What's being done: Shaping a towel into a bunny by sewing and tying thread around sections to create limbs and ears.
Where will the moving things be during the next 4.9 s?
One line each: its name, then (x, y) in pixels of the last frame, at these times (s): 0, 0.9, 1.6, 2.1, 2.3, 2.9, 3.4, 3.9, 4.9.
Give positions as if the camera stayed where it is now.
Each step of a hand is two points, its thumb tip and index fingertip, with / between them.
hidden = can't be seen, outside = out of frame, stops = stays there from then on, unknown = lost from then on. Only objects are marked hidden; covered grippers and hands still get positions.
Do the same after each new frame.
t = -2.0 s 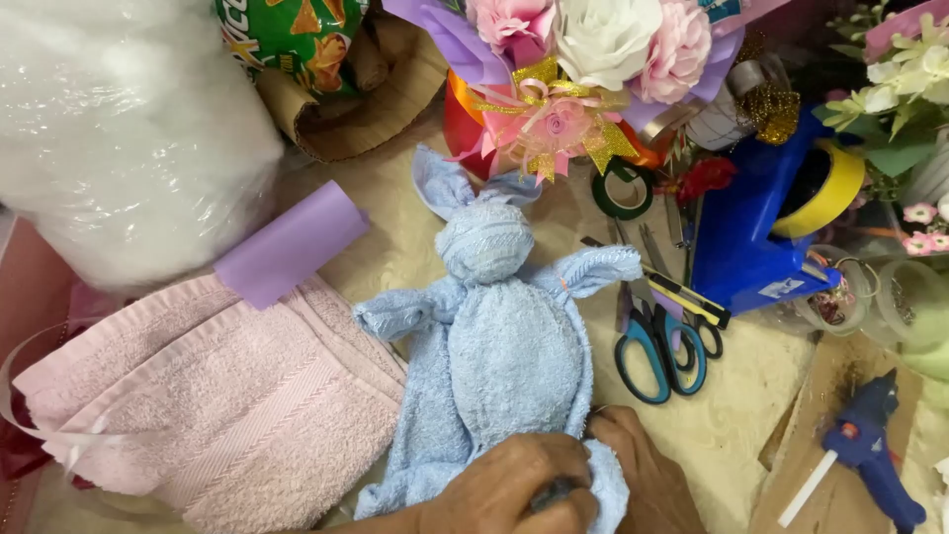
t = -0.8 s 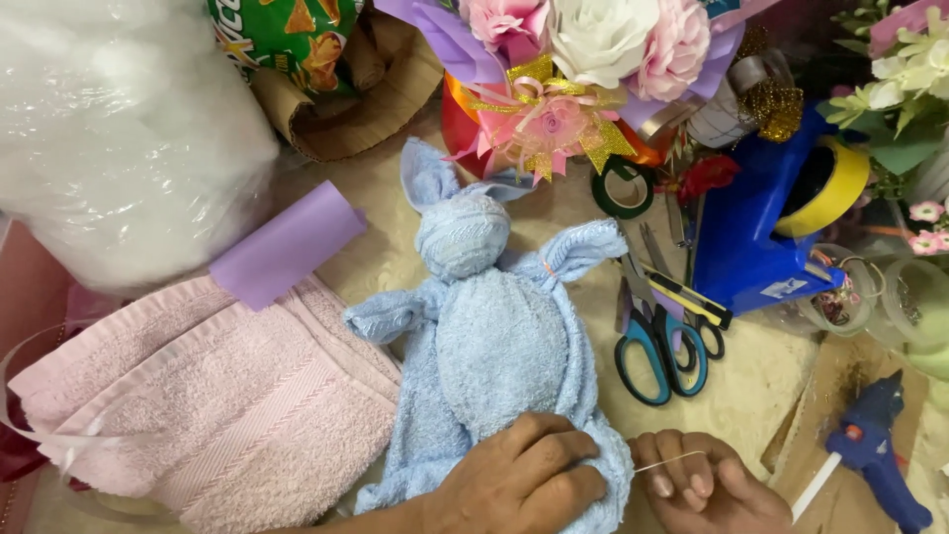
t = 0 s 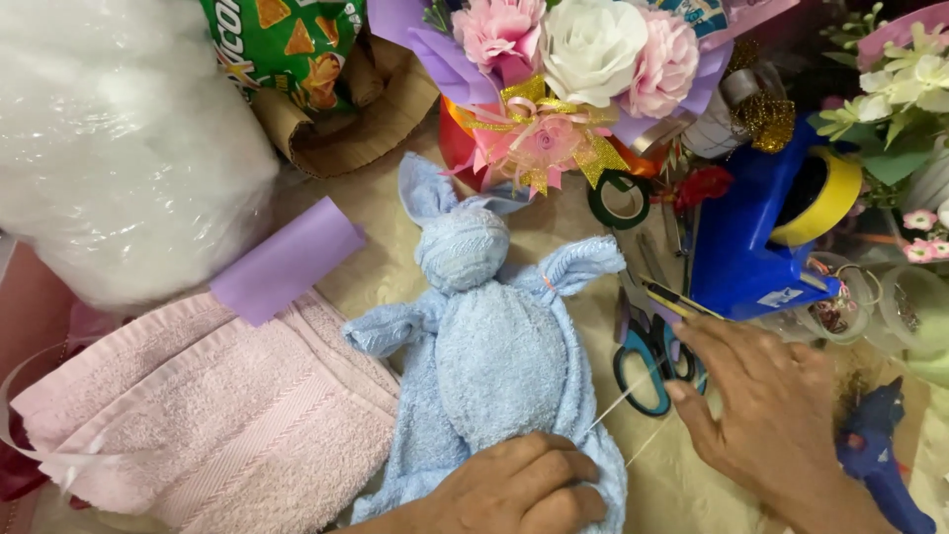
thin pale rubber band: (626, 398) (672, 466) (609, 442) (600, 464) hidden hidden hidden (591, 442) hidden
left hand: (585, 524)/(604, 501) (564, 506)/(569, 458) (598, 476)/(588, 486) (591, 464)/(587, 464) (591, 466)/(584, 461) (572, 464)/(579, 432) (576, 496)/(588, 475) (427, 517)/(452, 480) (434, 527)/(367, 409)
right hand: (670, 383)/(678, 325) (638, 510)/(626, 428) (610, 478)/(607, 450) (677, 479)/(628, 443) (666, 467)/(613, 434) (703, 440)/(657, 412) (625, 478)/(618, 429) (662, 487)/(659, 362) (509, 485)/(497, 457)

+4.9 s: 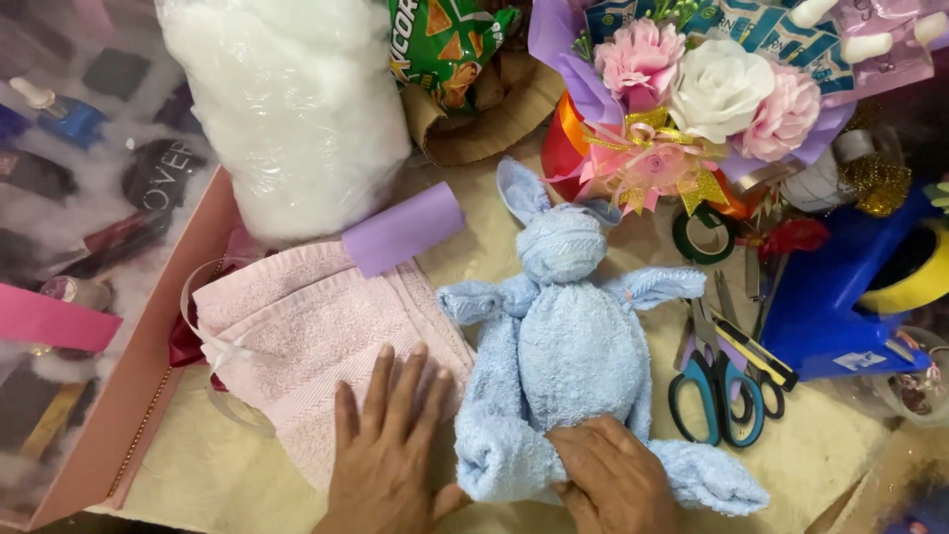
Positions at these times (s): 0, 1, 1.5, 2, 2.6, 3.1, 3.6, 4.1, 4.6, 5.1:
white and orange rubber band: hidden hidden hidden hidden hidden hidden hidden (930, 350) outside outside
left hand: (475, 493)/(444, 372) (561, 494)/(565, 412) (563, 474)/(577, 426) (567, 485)/(565, 442) (566, 454)/(562, 455) (563, 446)/(570, 447) (565, 448)/(576, 452) (564, 448)/(573, 452) (558, 446)/(573, 447) (574, 457)/(586, 452)
right hand: (555, 469)/(549, 442) (572, 460)/(548, 417) (612, 487)/(612, 408) (681, 488)/(672, 385) (652, 422)/(649, 403) (872, 476)/(861, 413) (941, 352)/(933, 350) (941, 370)/(935, 365) outside outside

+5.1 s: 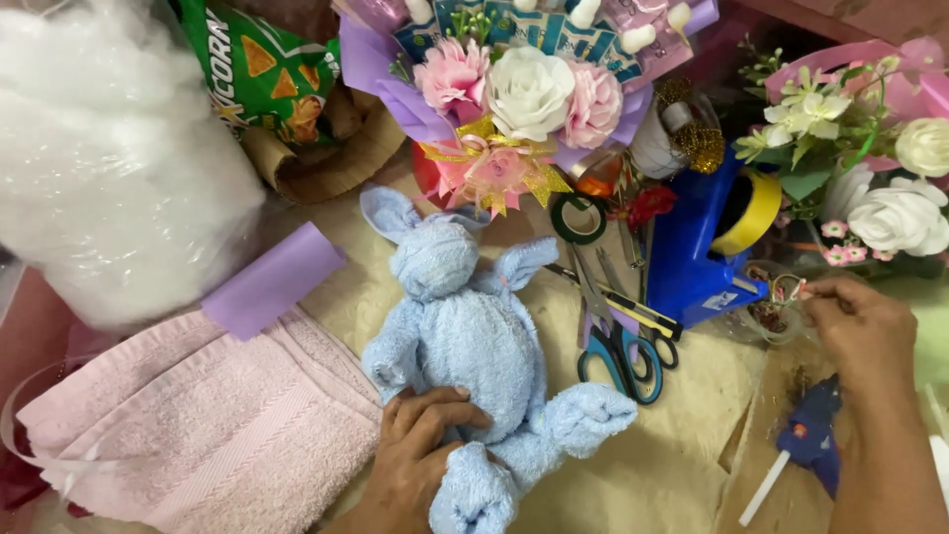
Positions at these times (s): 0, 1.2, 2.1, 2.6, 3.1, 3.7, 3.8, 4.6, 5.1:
white and orange rubber band: (798, 289) (675, 424) (599, 433) (554, 439) (452, 450) (487, 465) (484, 465) (508, 461) (478, 465)
left hand: (481, 465)/(496, 455) (496, 523)/(496, 460) (485, 501)/(473, 458) (468, 461)/(469, 446) (483, 491)/(470, 434) (480, 483)/(469, 450) (488, 507)/(472, 443) (488, 495)/(462, 431) (472, 517)/(476, 438)
right hand: (814, 305)/(805, 293) (680, 425)/(670, 422) (511, 465)/(506, 473) (560, 472)/(536, 428) (472, 511)/(430, 463) (481, 519)/(468, 458) (467, 514)/(470, 486) (504, 485)/(498, 485) (476, 510)/(439, 477)

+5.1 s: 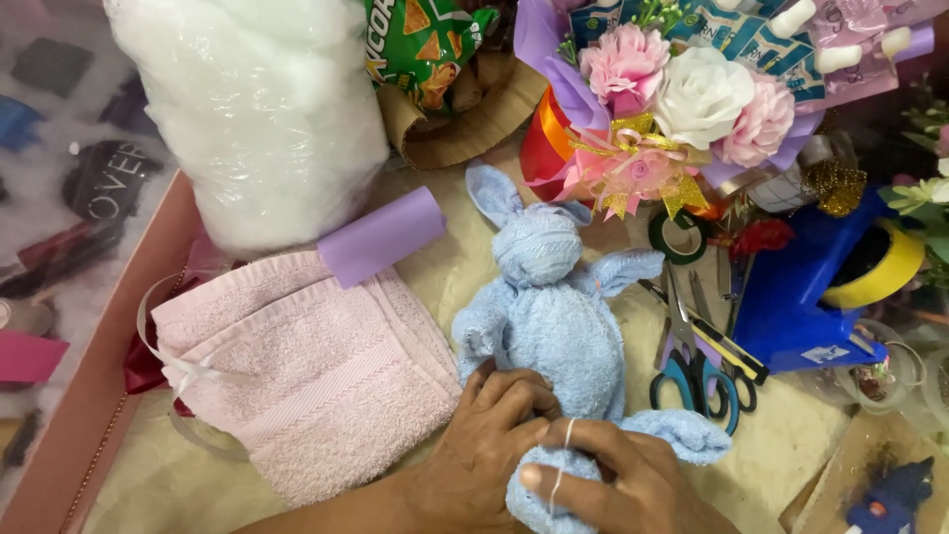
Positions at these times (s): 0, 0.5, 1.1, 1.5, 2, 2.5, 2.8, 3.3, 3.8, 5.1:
white and orange rubber band: (560, 466) (533, 449) (544, 438) (546, 425) (531, 415) (509, 401) (514, 429) (521, 469) (527, 501) (609, 457)
left hand: (565, 517)/(559, 438) (562, 492)/(565, 415) (553, 508)/(541, 379) (522, 498)/(531, 435) (505, 480)/(520, 411) (528, 508)/(540, 498) (536, 502)/(553, 514) (484, 464)/(505, 443) (477, 426)/(496, 415) (525, 523)/(564, 483)
right hand: (550, 508)/(525, 469) (510, 502)/(506, 442) (544, 494)/(536, 452) (523, 500)/(531, 439) (533, 525)/(509, 433) (566, 472)/(490, 420) (534, 446)/(491, 392) (552, 442)/(536, 412) (561, 522)/outside (635, 495)/(584, 411)

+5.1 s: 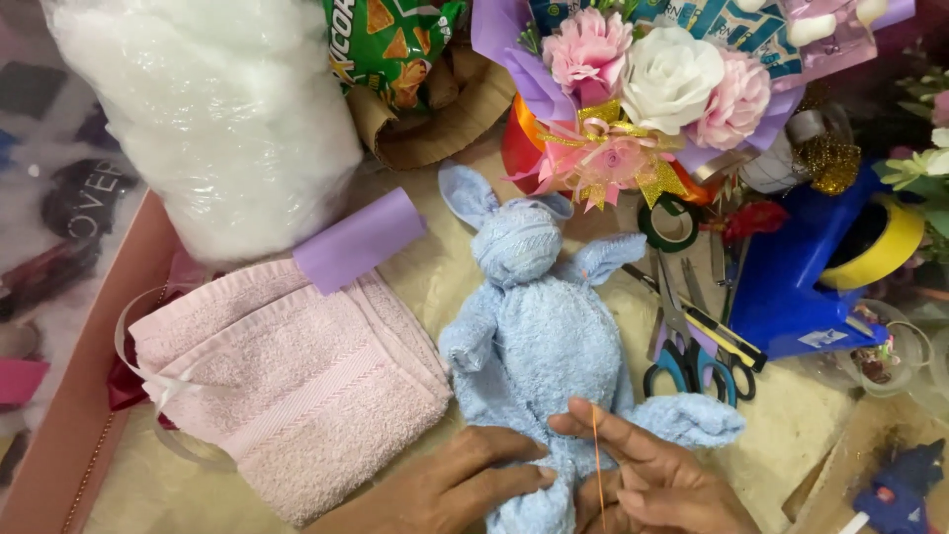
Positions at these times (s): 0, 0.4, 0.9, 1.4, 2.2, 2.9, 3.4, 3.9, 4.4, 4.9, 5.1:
light blue towel bunny: (556, 353) (554, 355) (552, 341) (553, 336) (549, 334) (555, 344) (573, 411) (594, 324) (578, 290) stops
white and orange rubber band: (598, 452) (544, 457) (507, 477) (507, 468) hidden hidden hidden hidden hidden hidden hidden
left hand: (504, 526)/(546, 482) (538, 478)/(527, 461) (545, 479)/(528, 472) (514, 435)/(543, 447) (479, 436)/(472, 396) (500, 385)/(474, 339) (515, 432)/(457, 352) (553, 343)/(506, 242) (569, 386)/(542, 180) (573, 253)/(532, 207) (581, 292)/(550, 173)
right hand: (623, 491)/(573, 406) (546, 521)/(526, 477) (495, 489)/(491, 480) unknown

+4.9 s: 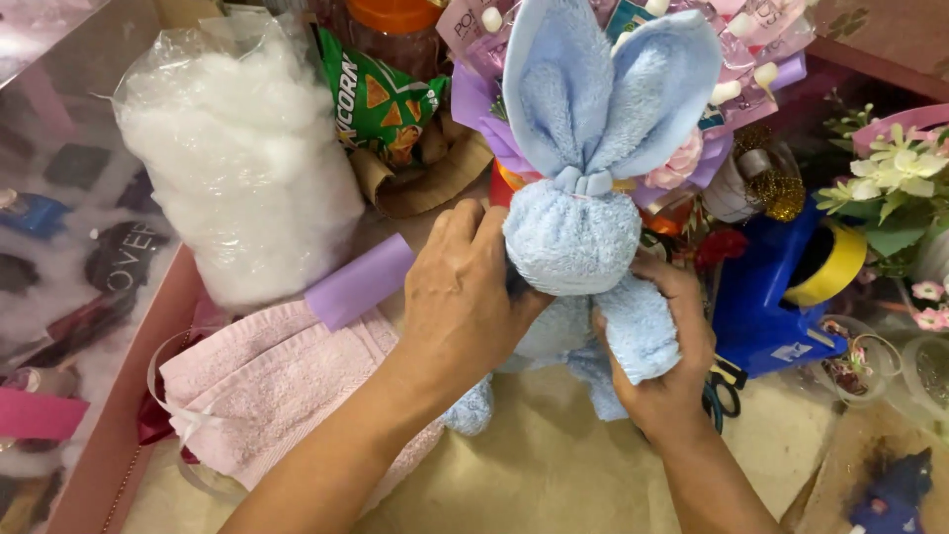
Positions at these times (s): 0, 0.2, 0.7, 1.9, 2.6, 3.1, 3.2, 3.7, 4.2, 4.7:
light blue towel bunny: (560, 314) (558, 316) (564, 312) (573, 294) stops
left hand: (545, 284)/(506, 247) (553, 317)/(519, 218) (525, 302)/(515, 207) (524, 352)/(495, 223) (542, 343)/(509, 216) (538, 355)/(534, 241) (516, 364)/(517, 223) (526, 311)/(497, 210) (507, 364)/(470, 251) (490, 362)/(474, 291)
right hand: (601, 314)/(635, 264) (601, 313)/(637, 263) (595, 326)/(639, 265) (629, 303)/(669, 221) (609, 315)/(653, 236) (613, 319)/(663, 234) (621, 322)/(663, 231) (595, 321)/(617, 269) (612, 340)/(635, 334) (607, 355)/(611, 321)

